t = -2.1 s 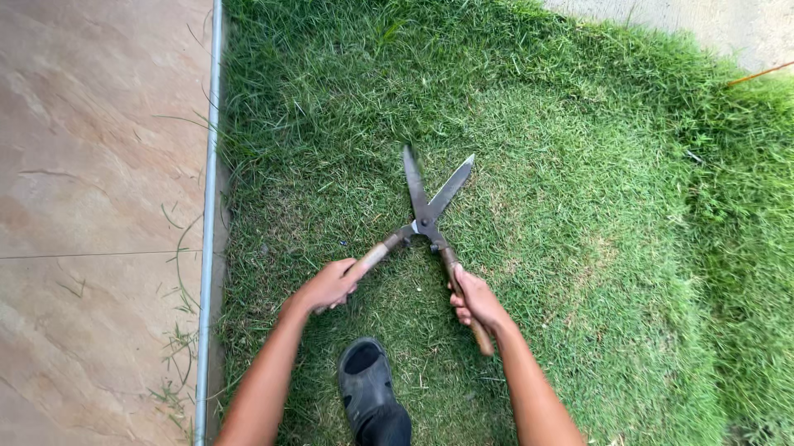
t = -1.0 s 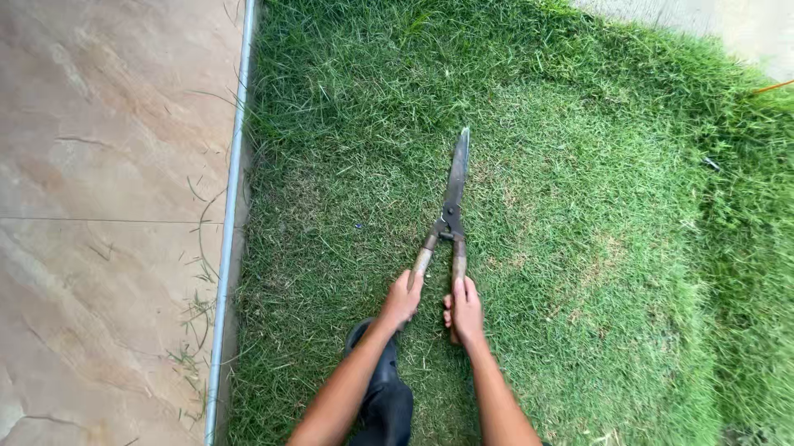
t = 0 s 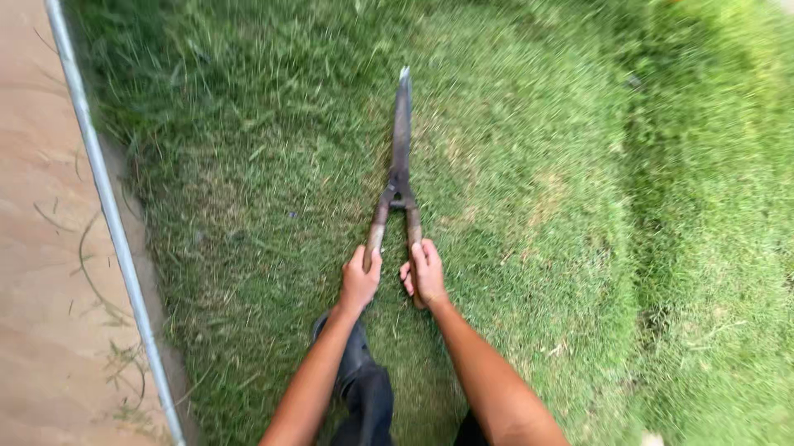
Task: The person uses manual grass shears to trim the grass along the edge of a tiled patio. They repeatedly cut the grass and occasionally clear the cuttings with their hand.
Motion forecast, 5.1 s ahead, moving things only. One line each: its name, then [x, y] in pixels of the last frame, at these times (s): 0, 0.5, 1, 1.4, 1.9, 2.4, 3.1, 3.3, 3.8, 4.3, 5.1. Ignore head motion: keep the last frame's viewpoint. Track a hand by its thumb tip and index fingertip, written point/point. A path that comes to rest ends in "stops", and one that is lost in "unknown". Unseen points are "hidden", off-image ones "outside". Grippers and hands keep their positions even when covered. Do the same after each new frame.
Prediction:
wooden-handled grass shears: [398, 185] [404, 183] [400, 184] [420, 186] [425, 176] [430, 197] [381, 200] [372, 202] [358, 240] [352, 192] [364, 184]
left hand: [379, 254]/[375, 259] [373, 244]/[367, 245] [381, 265]/[373, 266] [396, 258]/[395, 260] [403, 242]/[401, 258] [413, 233]/[417, 260] [352, 260]/[355, 271] [328, 279]/[332, 294] [307, 294]/[310, 300] [310, 265]/[312, 272] [311, 247]/[314, 258]
right hand: [417, 247]/[412, 251] [409, 231]/[408, 237] [412, 256]/[410, 264] [427, 256]/[420, 261] [438, 244]/[428, 250] [452, 250]/[451, 264] [393, 264]/[391, 266] [380, 268]/[374, 279] [405, 291]/[395, 300] [388, 253]/[380, 267] [395, 237]/[386, 253]

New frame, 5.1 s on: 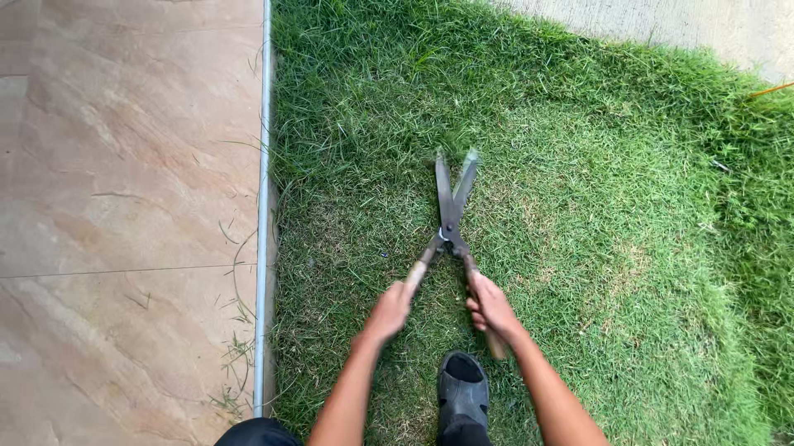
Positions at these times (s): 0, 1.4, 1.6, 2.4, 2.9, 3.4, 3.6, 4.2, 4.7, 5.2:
wooden-handled grass shears: [450, 229] [439, 202] [442, 198] [462, 207] [475, 208] [476, 207] [478, 198] [495, 178] [484, 196] [489, 187]
left hand: [406, 281]/[407, 292] [426, 270]/[408, 243] [419, 266]/[409, 237] [431, 272]/[418, 246] [431, 268]/[425, 242] [438, 259]/[438, 232] [443, 256]/[440, 236] [442, 231]/[436, 213] [441, 242]/[442, 218] [442, 240]/[441, 217]
right hand: [478, 271]/[470, 286] [457, 263]/[465, 243] [467, 265]/[476, 242] [485, 276]/[495, 254] [493, 274]/[504, 254] [494, 273]/[501, 250] [498, 267]/[503, 247] [507, 248]/[513, 227] [503, 255]/[506, 234] [505, 252]/[507, 233]

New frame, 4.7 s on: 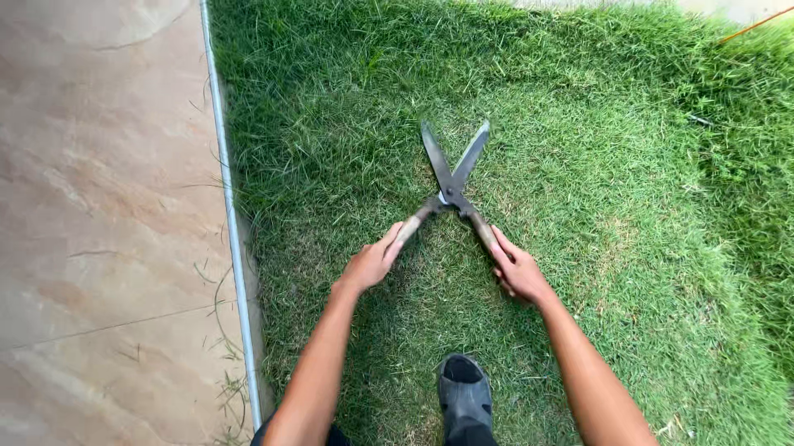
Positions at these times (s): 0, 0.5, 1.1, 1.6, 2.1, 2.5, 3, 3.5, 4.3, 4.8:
wooden-handled grass shears: [450, 193] [455, 184] [453, 164] [454, 163] [460, 182] [426, 251] [392, 258] [387, 253] [397, 241] [409, 215]
left hand: [414, 247]/[413, 222] [416, 244]/[413, 221] [421, 219]/[413, 200] [421, 218]/[417, 199] [421, 253]/[414, 225] [380, 323]/[375, 297] [374, 346]/[363, 319] [364, 326]/[358, 304] [374, 311]/[369, 288] [382, 283]/[374, 263]
right hand: [478, 249]/[480, 227] [480, 247]/[481, 226] [478, 225]/[487, 207] [481, 226]/[485, 206] [490, 239]/[495, 213] [469, 316]/[467, 288] [429, 320]/[432, 293] [433, 316]/[437, 289] [437, 293]/[438, 266] [443, 280]/[450, 254]

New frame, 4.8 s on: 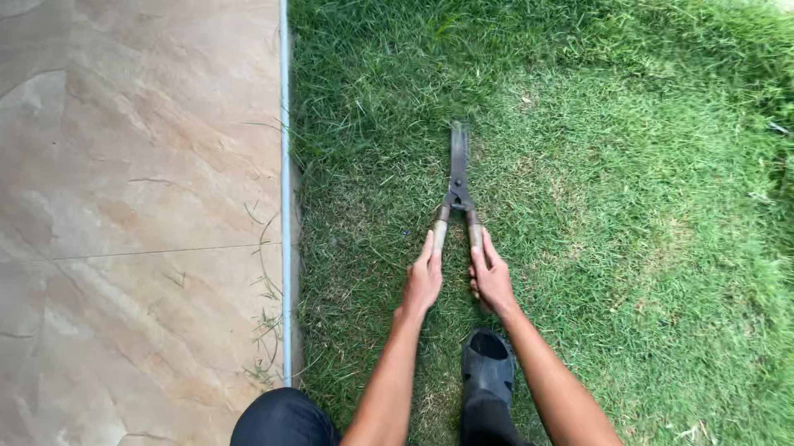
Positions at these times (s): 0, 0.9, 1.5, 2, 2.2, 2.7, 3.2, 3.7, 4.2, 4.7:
wooden-handled grass shears: [459, 185] [463, 179] [467, 167] [466, 147] [476, 163] [487, 137] [491, 127] [462, 195] [455, 191] [455, 218]
left hand: [424, 247]/[417, 227] [429, 236]/[424, 218] [428, 227]/[424, 206] [436, 202]/[427, 177] [434, 208]/[434, 184] [447, 191]/[445, 168] [458, 192]/[446, 167] [444, 263]/[434, 239] [436, 262]/[427, 244] [442, 279]/[433, 267]
right hand: [484, 252]/[494, 229] [489, 241]/[495, 218] [491, 227]/[496, 206] [488, 208]/[500, 187] [496, 215]/[501, 194] [509, 198]/[515, 177] [508, 188]/[523, 168] [463, 263]/[480, 244] [462, 260]/[476, 238] [473, 281]/[481, 260]

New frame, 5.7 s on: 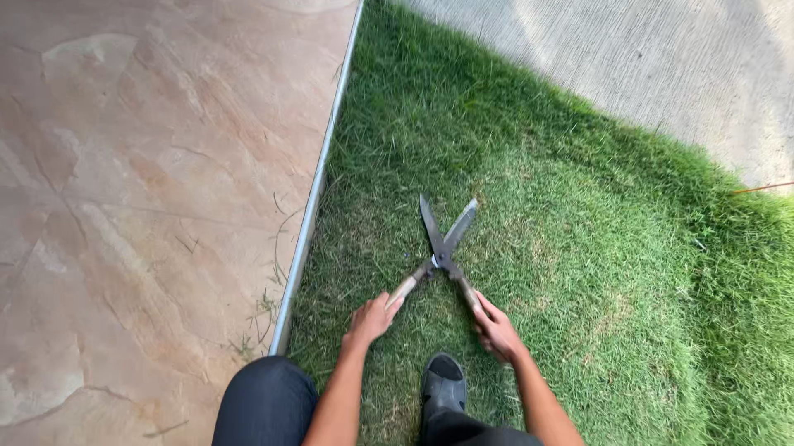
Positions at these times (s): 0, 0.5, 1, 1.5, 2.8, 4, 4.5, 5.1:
wooden-handled grass shears: [442, 258] [428, 241] [413, 245] [402, 234] [401, 228] [419, 216] [427, 208] [434, 218]
left hand: [406, 308]/[396, 316] [393, 302]/[388, 313] [379, 298]/[380, 311] [372, 290]/[368, 306] [373, 289]/[372, 301] [385, 277]/[384, 289] [396, 264]/[392, 272] [393, 258]/[384, 263]
right hand: [464, 314]/[464, 294] [452, 296]/[456, 278] [446, 297]/[452, 279] [430, 288]/[437, 270] [429, 287]/[434, 264] [440, 278]/[448, 258] [444, 265]/[451, 246] [450, 265]/[454, 246]

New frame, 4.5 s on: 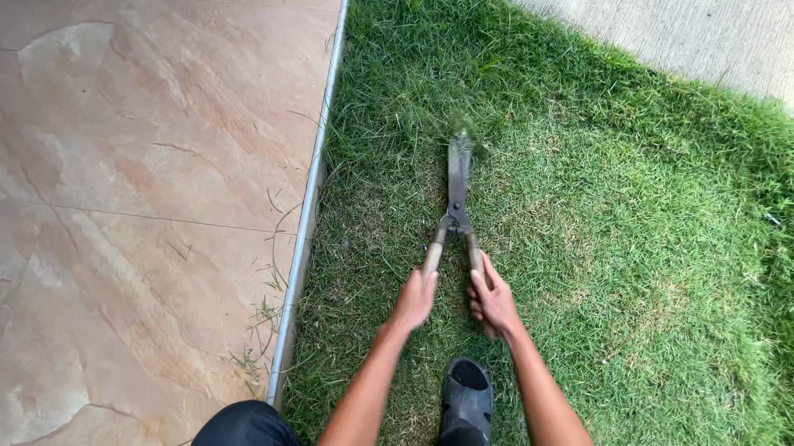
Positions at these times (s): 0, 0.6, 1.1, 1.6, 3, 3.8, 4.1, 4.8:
wooden-handled grass shears: [457, 208] [466, 217] [473, 203] [477, 184] [507, 150] [445, 237] [421, 248] [404, 254]
left hand: [425, 271]/[420, 279] [421, 265]/[412, 269] [423, 252]/[417, 265] [438, 237]/[427, 242] [459, 217]/[449, 220] [383, 283]/[376, 287] [375, 314]/[373, 326] [382, 331]/[381, 335]
right hand: [478, 275]/[485, 250] [485, 273]/[490, 249] [482, 266]/[490, 243] [487, 249]/[498, 229] [500, 218]/[515, 200] [486, 300]/[485, 274] [466, 309]/[463, 281] [441, 332]/[446, 301]

